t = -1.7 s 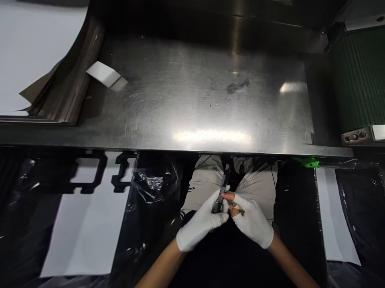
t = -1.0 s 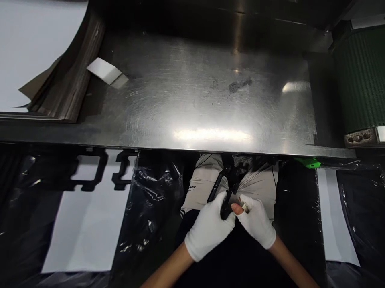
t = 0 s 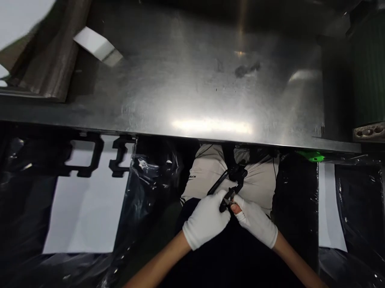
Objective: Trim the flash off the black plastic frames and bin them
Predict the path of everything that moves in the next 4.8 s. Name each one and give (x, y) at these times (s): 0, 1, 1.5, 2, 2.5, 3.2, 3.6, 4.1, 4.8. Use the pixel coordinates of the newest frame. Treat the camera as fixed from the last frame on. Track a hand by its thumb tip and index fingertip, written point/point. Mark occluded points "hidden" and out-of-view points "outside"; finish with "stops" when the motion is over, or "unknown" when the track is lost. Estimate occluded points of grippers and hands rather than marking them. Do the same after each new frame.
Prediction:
black plastic frame: (226, 186) (230, 186) (230, 186) (216, 186) (214, 188) (212, 189) (213, 190) (213, 190) (205, 94)
slim metal trimming knife: (235, 202) (233, 203) (234, 202) (239, 205) (235, 209) (233, 210) (234, 209) (234, 207) (279, 132)
left hand: (227, 211)/(230, 207) (232, 207)/(227, 214) (233, 205)/(226, 213) (230, 205)/(224, 200) (231, 208)/(220, 207) (228, 207)/(218, 209) (230, 206)/(219, 211) (229, 204)/(219, 208) (196, 83)/(208, 104)
right hand: (232, 204)/(229, 207) (230, 201)/(234, 215) (231, 200)/(233, 214) (241, 209)/(244, 222) (234, 210)/(236, 218) (233, 211)/(237, 223) (233, 210)/(235, 222) (234, 208)/(236, 220) (273, 135)/(266, 134)

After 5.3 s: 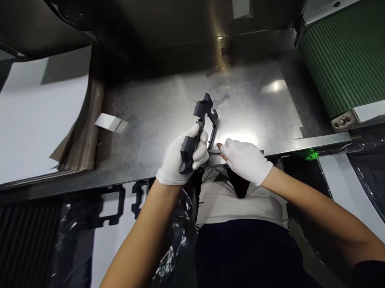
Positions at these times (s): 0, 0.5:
slim metal trimming knife: (224, 153) (232, 135)
right hand: (222, 152)/(221, 148) (234, 134)/(233, 136)

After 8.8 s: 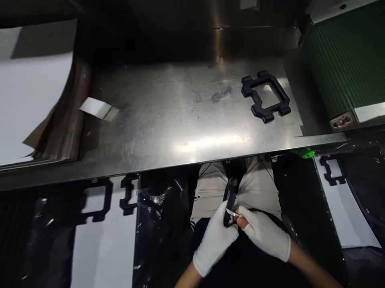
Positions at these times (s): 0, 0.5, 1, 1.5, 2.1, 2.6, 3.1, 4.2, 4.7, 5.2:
black plastic frame: (230, 202) (229, 202) (230, 202) (226, 201) (212, 194) (212, 205) (213, 207) stops
slim metal trimming knife: (236, 214) (233, 218) (243, 211) (255, 204) (242, 193) (236, 217) stops
left hand: (238, 226)/(241, 209) (238, 223)/(238, 208) (238, 222)/(239, 214) (230, 222)/(233, 217) (213, 201)/(219, 197) (228, 220)/(222, 219) (230, 222)/(222, 224) (230, 219)/(221, 226) stops

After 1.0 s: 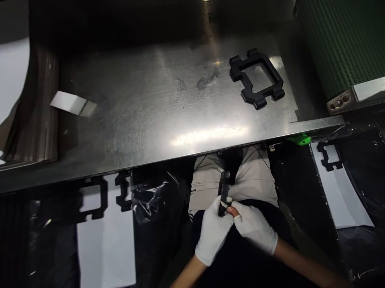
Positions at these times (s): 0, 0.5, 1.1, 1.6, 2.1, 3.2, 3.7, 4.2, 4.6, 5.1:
black plastic frame: (224, 194) (219, 193) (204, 187) (207, 197) (208, 199) (208, 201) (208, 201) (209, 201) (161, 205) (174, 127)
slim metal trimming knife: (237, 202) (248, 194) (235, 184) (230, 208) (229, 212) (231, 209) (231, 212) (231, 210) (258, 181) (205, 145)
left hand: (232, 212)/(233, 204) (224, 213)/(226, 208) (204, 194)/(213, 189) (223, 211)/(217, 210) (225, 212)/(218, 215) (225, 209)/(217, 216) (225, 211)/(217, 217) (225, 209)/(218, 216) (157, 213)/(170, 238) (172, 115)/(179, 136)

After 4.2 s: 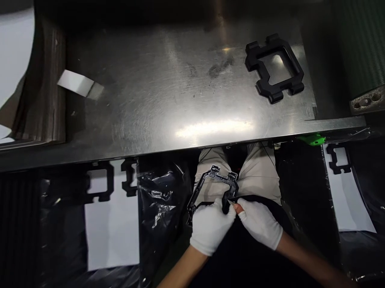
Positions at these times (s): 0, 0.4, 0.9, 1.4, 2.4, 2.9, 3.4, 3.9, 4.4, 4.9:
black plastic frame: (212, 194) (168, 195) (186, 115) (196, 115) (189, 152) (181, 161) (147, 183) (86, 218) (43, 273) (135, 200)
slim metal trimming knife: (235, 204) (266, 179) (214, 137) (223, 123) (243, 112) stops
left hand: (228, 202)/(220, 209) (165, 203)/(177, 228) (184, 101)/(191, 125) (197, 101)/(202, 128) (154, 143)/(167, 169) (151, 155)/(162, 178) (110, 184)/(121, 209) (51, 224)/(70, 239) outside (86, 217)/(115, 232)
right hand: (237, 204)/(237, 211) (266, 180)/(261, 188) (213, 137)/(216, 134) (225, 121)/(225, 123) (236, 132)/(207, 145) (217, 137)/(201, 149) (167, 151)/(168, 165) (120, 111)/(114, 108) (31, 195)/(72, 220) (171, 130)/(159, 150)

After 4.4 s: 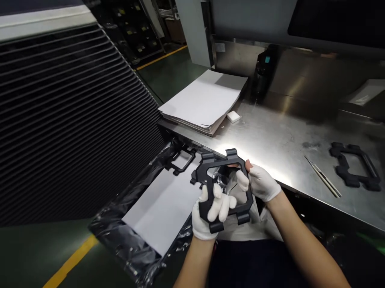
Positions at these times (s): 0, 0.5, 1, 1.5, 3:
black plastic frame: (224, 190) (259, 185) (240, 198) (244, 203) (251, 208)
small white block: (233, 117) (233, 117) (230, 118) (261, 153) (261, 201)
left hand: (208, 188)/(218, 201) (247, 178)/(247, 195) (230, 209)/(242, 190) (254, 232)/(250, 196) (254, 230)/(258, 199)
right hand: (247, 158)/(230, 175) (295, 163)/(267, 167) (235, 123)/(234, 117) (261, 155)/(258, 146) (269, 201)/(261, 187)

